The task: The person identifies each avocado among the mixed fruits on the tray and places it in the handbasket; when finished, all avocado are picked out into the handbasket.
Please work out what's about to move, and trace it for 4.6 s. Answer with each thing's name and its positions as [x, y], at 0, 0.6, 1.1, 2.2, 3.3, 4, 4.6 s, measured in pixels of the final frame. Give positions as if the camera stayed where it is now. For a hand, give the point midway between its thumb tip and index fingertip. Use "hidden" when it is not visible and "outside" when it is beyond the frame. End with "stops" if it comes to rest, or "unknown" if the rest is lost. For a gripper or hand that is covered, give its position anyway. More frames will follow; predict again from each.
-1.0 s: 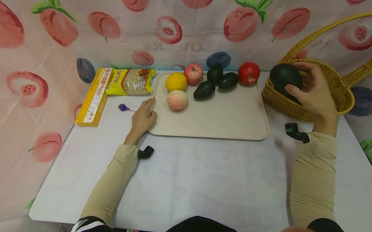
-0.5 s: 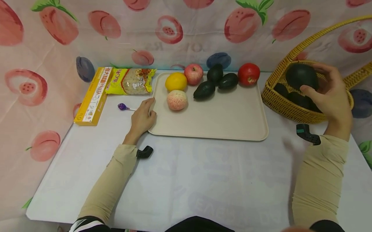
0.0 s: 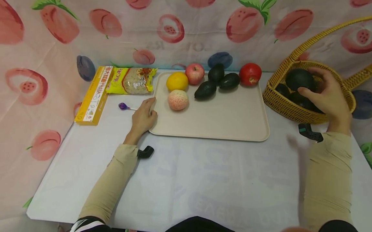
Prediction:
dark green avocado: [301, 80] [299, 78] [295, 79] [291, 83] stops
right hand: [304, 80] [301, 75] [295, 76] [295, 79] [295, 80] [283, 87] [263, 89]

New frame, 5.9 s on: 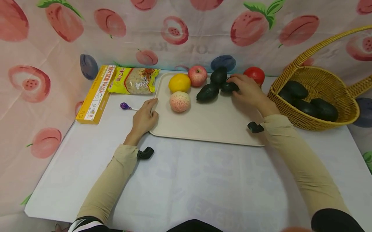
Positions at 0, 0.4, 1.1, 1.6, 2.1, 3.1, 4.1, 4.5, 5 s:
dark green avocado: [230, 87] [230, 89] [236, 92] [244, 94] [244, 94] [265, 87] [295, 84] [308, 83] [317, 83]
right hand: [231, 87] [227, 89] [233, 93] [240, 95] [242, 95] [267, 88] [299, 83] [312, 81] [322, 81]

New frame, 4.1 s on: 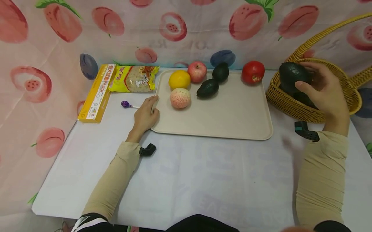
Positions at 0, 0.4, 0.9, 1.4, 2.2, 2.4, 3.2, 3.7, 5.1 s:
dark green avocado: [295, 77] [308, 75] [318, 75] [328, 73] [338, 82] [339, 82] [324, 85] stops
right hand: [299, 75] [312, 73] [323, 73] [332, 72] [342, 76] [341, 78] [328, 83] [326, 83] [306, 81]

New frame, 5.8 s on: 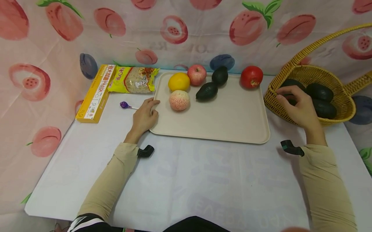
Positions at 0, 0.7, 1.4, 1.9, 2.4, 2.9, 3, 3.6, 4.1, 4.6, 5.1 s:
dark green avocado: [206, 92] [206, 92] [206, 92] [206, 92] [206, 93] [209, 94] [212, 93] [231, 94] [240, 89] [250, 84] [264, 81]
right hand: [277, 95] [255, 94] [232, 95] [219, 92] [209, 92] [210, 95] [213, 94] [231, 95] [240, 89] [252, 84] [268, 80]

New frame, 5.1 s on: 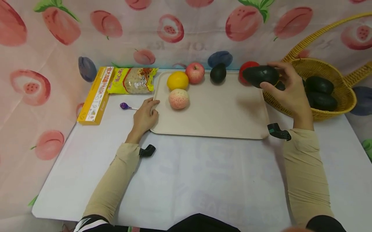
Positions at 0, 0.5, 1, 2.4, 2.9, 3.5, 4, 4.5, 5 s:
dark green avocado: [261, 76] [283, 71] [302, 70] [311, 85] [307, 84] [303, 86] [300, 88] stops
right hand: [266, 75] [290, 69] [308, 68] [312, 80] [306, 80] [302, 83] [304, 81] [309, 77] [306, 74]

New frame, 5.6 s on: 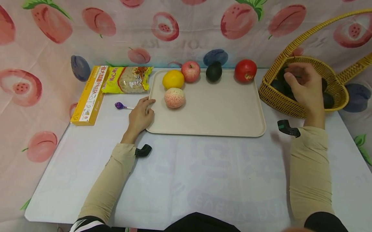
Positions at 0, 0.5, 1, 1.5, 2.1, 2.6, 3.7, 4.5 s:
dark green avocado: [214, 72] [214, 72] [214, 72] [214, 72] [214, 71] [213, 72] [220, 78] [231, 77]
right hand: [287, 70] [266, 74] [243, 79] [225, 78] [215, 68] [212, 70] [218, 75] [229, 77]

